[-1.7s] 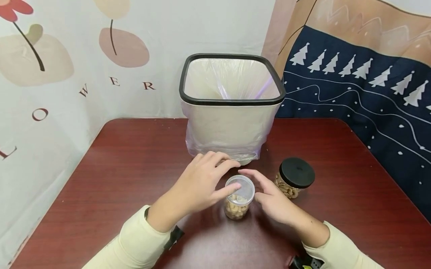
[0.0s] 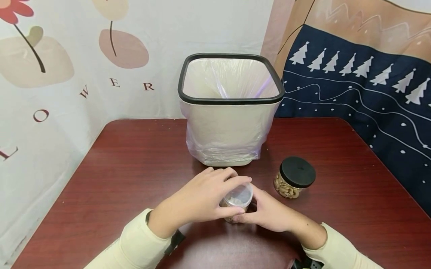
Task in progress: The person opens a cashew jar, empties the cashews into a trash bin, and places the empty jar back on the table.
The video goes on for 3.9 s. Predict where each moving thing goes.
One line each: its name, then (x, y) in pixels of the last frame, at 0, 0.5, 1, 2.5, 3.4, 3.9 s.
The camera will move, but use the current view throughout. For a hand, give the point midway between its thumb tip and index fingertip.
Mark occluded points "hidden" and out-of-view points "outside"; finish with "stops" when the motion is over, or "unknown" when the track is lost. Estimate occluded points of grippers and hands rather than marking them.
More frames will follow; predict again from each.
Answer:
clear plastic cashew jar: (237, 208) (237, 212) (242, 221) (245, 216) stops
clear round jar lid: (238, 194) (237, 197) (238, 204) (236, 197) stops
left hand: (241, 197) (243, 201) (246, 207) (244, 197) (242, 198) (241, 195)
right hand: (227, 205) (227, 211) stops

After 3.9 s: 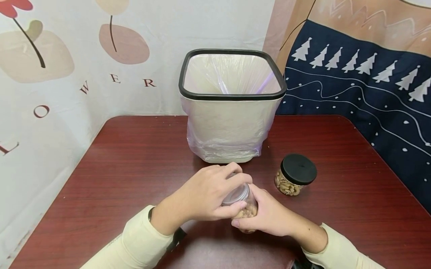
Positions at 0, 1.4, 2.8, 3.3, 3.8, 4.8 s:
left hand: (241, 192) (240, 192) (242, 192) (245, 195) (245, 201) (241, 192)

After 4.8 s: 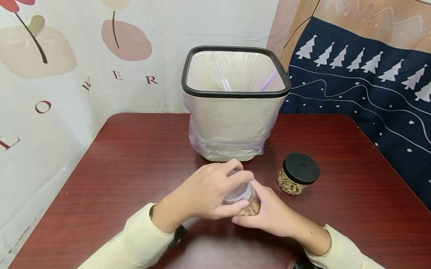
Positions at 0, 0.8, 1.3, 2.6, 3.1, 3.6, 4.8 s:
clear plastic cashew jar: (249, 203) (249, 202) (248, 201) (245, 192) (248, 188) (250, 185) (257, 178)
clear round jar lid: (237, 191) (237, 190) (235, 187) (223, 165) (221, 163) (220, 162) (225, 169)
left hand: (243, 191) (243, 189) (242, 186) (226, 160) (224, 158) (223, 158) (227, 169)
right hand: (227, 206) (228, 203) (227, 201) (230, 195) (233, 189) (235, 187) (242, 179)

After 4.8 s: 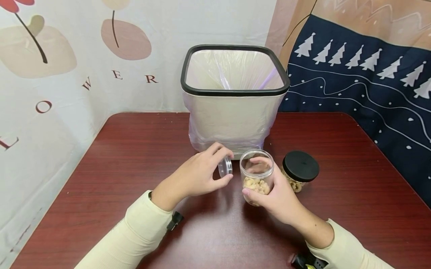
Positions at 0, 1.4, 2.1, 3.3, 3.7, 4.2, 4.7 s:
clear round jar lid: (225, 167) (221, 179) (221, 180) (217, 182) stops
left hand: (226, 167) (214, 185) (214, 185) (215, 186) (215, 186) (220, 175) (220, 166)

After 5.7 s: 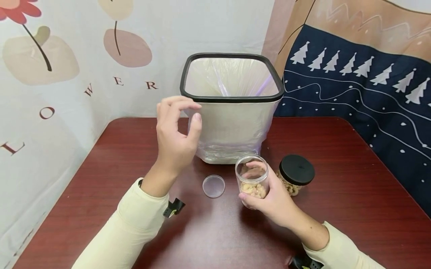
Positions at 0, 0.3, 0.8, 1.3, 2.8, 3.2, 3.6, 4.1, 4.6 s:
clear plastic cashew jar: (253, 182) (252, 181) (251, 182) (251, 182) (254, 180) (260, 174) (270, 164) (281, 148) (287, 139)
left hand: (192, 111) (178, 86) (183, 79) (183, 80) (182, 82) stops
right hand: (237, 182) (237, 182) (237, 182) (237, 183) (239, 180) (244, 176) (255, 165) (264, 150) (269, 140)

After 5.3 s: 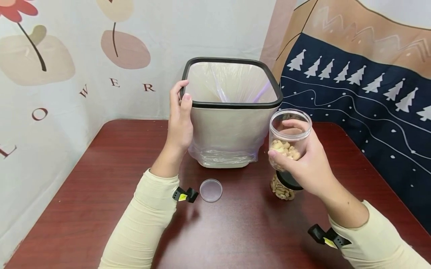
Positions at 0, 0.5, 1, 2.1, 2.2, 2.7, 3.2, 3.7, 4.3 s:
clear plastic cashew jar: (289, 137) (291, 132) (294, 125) (300, 103) (300, 101) (301, 89) (300, 81) (292, 72) (284, 65)
right hand: (272, 138) (275, 132) (278, 125) (286, 102) (286, 100) (287, 90) (288, 83) (282, 76) (273, 66)

